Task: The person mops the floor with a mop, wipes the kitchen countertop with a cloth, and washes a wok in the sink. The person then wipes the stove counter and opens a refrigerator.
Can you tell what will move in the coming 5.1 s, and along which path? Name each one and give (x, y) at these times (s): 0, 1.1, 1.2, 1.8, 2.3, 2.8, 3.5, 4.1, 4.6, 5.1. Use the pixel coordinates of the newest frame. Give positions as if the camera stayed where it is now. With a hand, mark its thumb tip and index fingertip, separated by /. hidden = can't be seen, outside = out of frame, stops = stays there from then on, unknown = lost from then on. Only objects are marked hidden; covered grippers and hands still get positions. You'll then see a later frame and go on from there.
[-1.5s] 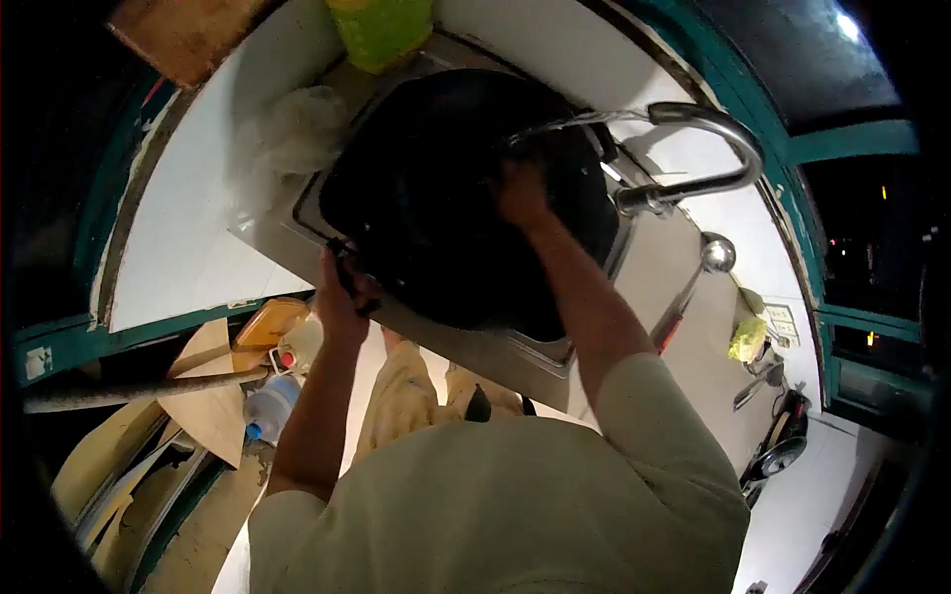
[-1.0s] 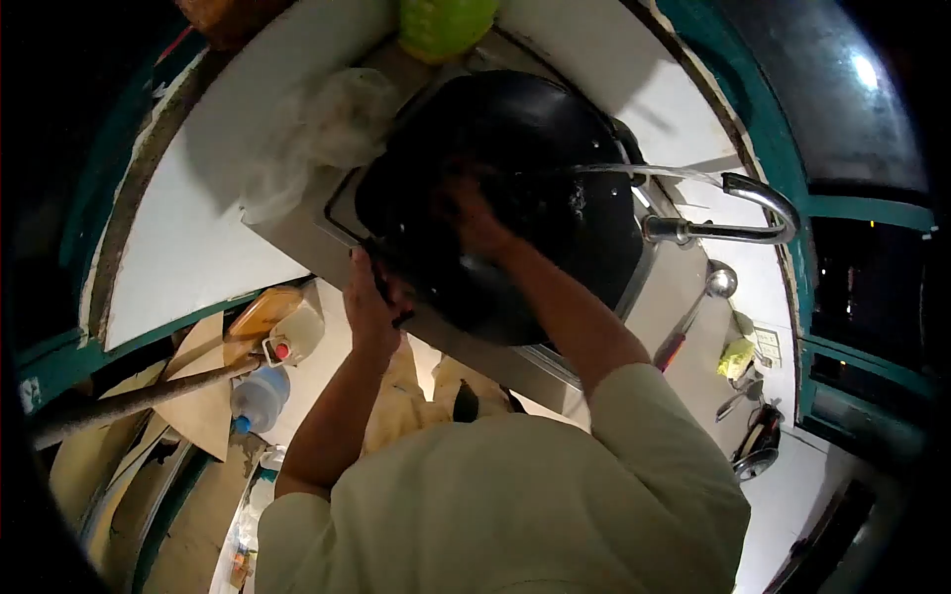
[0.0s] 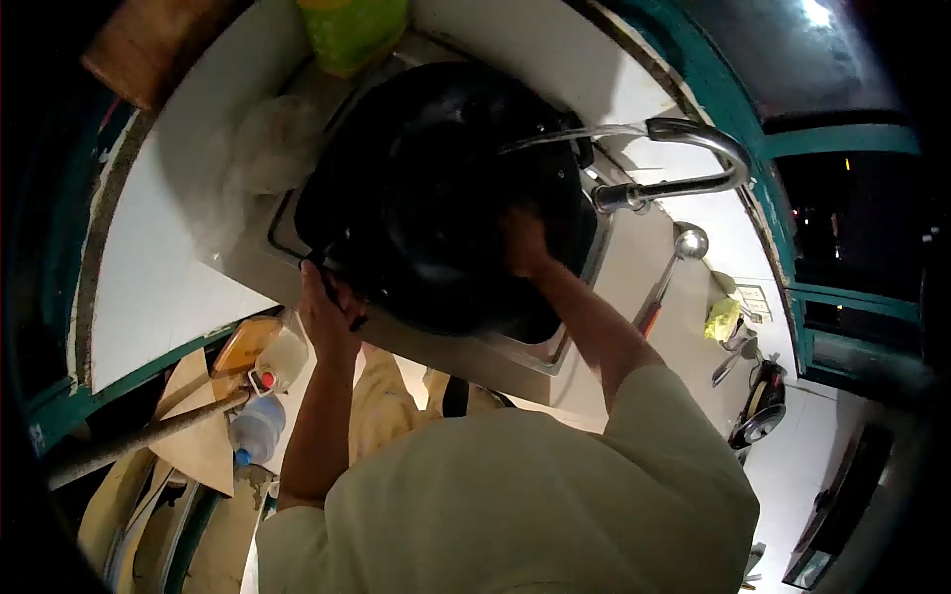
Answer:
large black wok: (446, 198) (445, 208) (440, 210) (451, 216) (464, 196) (543, 225) (479, 217) (430, 190) (442, 190) (448, 191)
left hand: (303, 265)/(329, 285) (320, 272)/(345, 295) (317, 276)/(342, 296) (316, 278)/(343, 299) (285, 253)/(309, 273) (376, 344)/(396, 367) (319, 285)/(341, 308) (283, 255)/(303, 276) (285, 244)/(305, 269) (293, 248)/(312, 274)
right hand: (505, 236)/(498, 215) (416, 176)/(416, 155) (459, 168)/(455, 142) (474, 155)/(485, 135) (576, 263)/(590, 251) (550, 325)/(560, 308) (461, 269)/(460, 249) (456, 259)/(446, 249) (371, 170)/(361, 159) (393, 192)/(400, 168)

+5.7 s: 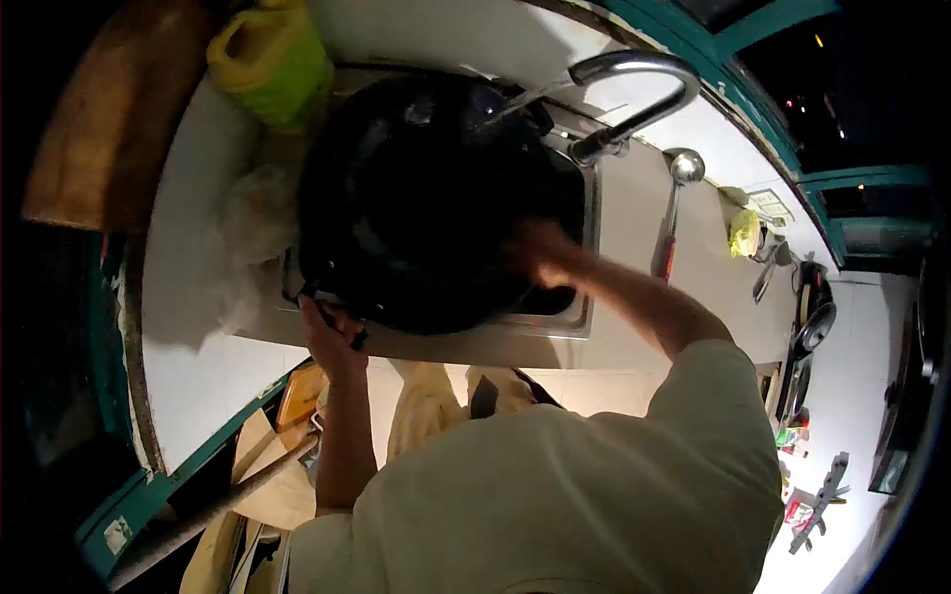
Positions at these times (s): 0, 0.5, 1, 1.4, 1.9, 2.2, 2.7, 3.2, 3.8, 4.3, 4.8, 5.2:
large black wok: (428, 205) (437, 179) (465, 165) (453, 199) (447, 253) (438, 213) (526, 213) (439, 162) (476, 231) (470, 247) (431, 195) (430, 215)
left hand: (302, 299)/(324, 313) (278, 284)/(307, 306) (435, 339)/(456, 370) (317, 332)/(345, 411) (279, 387)/(305, 416) (298, 355)/(319, 385) (414, 436)/(408, 426) (253, 396)/(236, 365) (278, 330)/(291, 411) (297, 354)/(317, 383) (297, 312)/(310, 340) (280, 317)/(290, 324)
right hand: (504, 259)/(497, 250) (546, 279)/(545, 268) (498, 224)/(492, 206) (520, 230)/(510, 223) (577, 203)/(584, 197) (560, 216)/(566, 212) (465, 197)/(464, 191) (520, 176)/(526, 169) (567, 223)/(558, 224) (615, 190)/(615, 195) (561, 216)/(558, 212) (546, 204)/(550, 206)

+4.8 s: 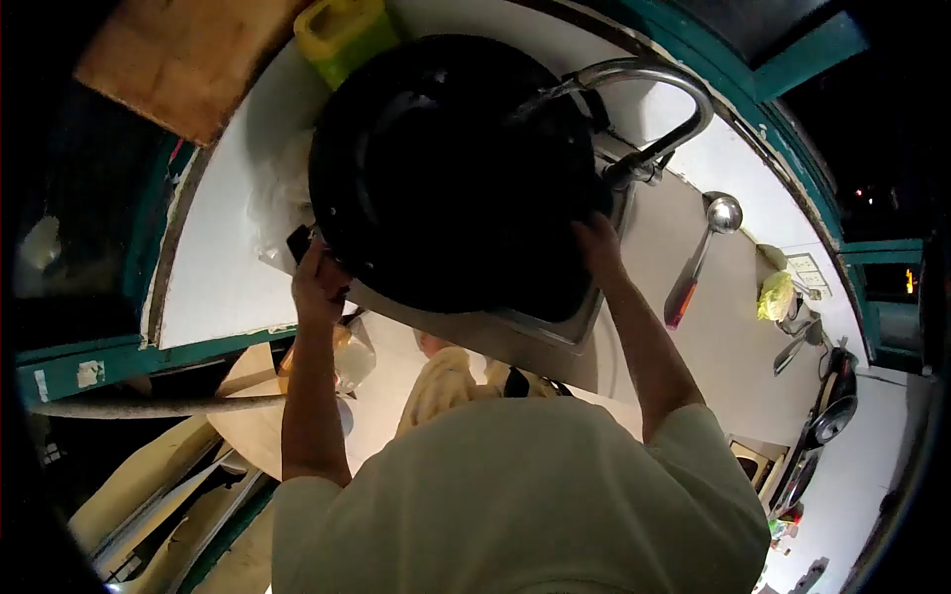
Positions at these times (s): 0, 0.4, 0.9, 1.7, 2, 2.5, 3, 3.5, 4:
large black wok: (452, 174) (448, 193) (462, 181) (464, 153) (485, 140) (503, 182) (308, 210) (258, 156) hidden
left hand: (314, 241)/(317, 267) (302, 246)/(307, 254) (320, 238)/(324, 267) (353, 243)/(359, 282) (536, 320)/(514, 315) (337, 459)/(291, 422) (211, 365)/(181, 334) (299, 408)/(291, 369) unknown
right hand: (575, 224)/(574, 221) (561, 209)/(566, 212) (560, 208)/(560, 207) (540, 232)/(539, 212) (504, 207)/(482, 202) (509, 250)/(510, 197) (431, 238)/(452, 221) (462, 337)/(470, 314) unknown

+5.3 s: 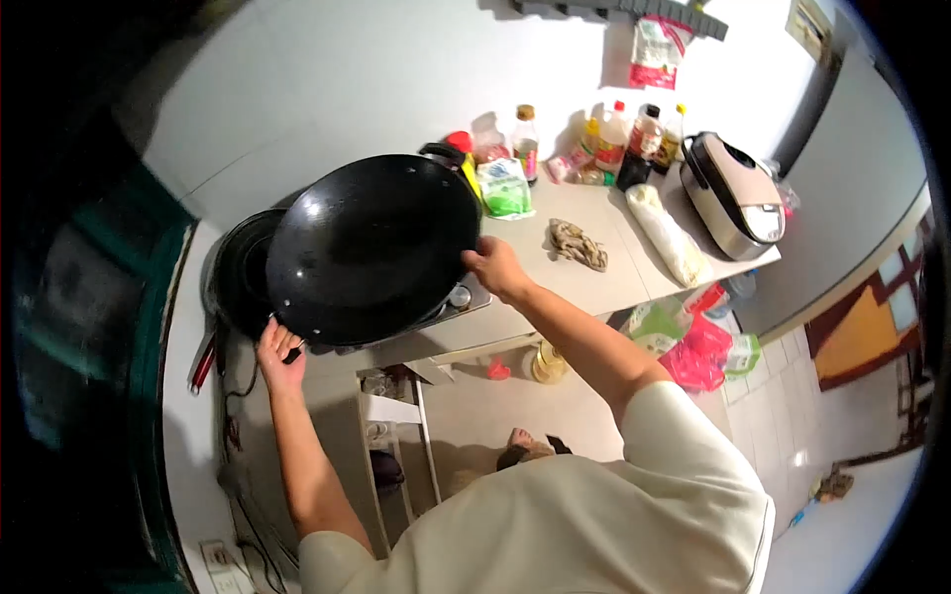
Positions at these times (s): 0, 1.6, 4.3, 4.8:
large black wok: (374, 249) (452, 226) hidden hidden
left hand: (270, 318)/(269, 342) (437, 252)/(407, 234) (879, 236)/(873, 232) (884, 233)/(877, 227)
right hand: (466, 256)/(473, 257) (669, 382)/(666, 368) (872, 402)/(871, 403) (859, 416)/(858, 417)

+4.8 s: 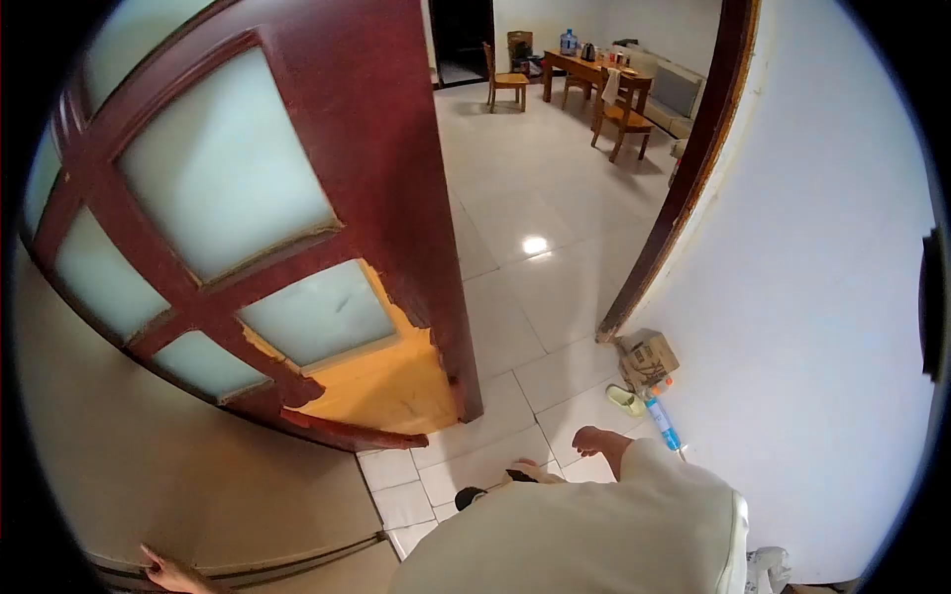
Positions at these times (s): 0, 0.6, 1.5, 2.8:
beige refrigerator door: (171, 460) (172, 467) (220, 328) (221, 325)
left hand: (140, 544)/(145, 558) (198, 525)/(185, 527) outside outside
right hand: (568, 446)/(569, 448) (497, 421)/(492, 419) (216, 433)/(202, 377) (178, 500)/(184, 500)

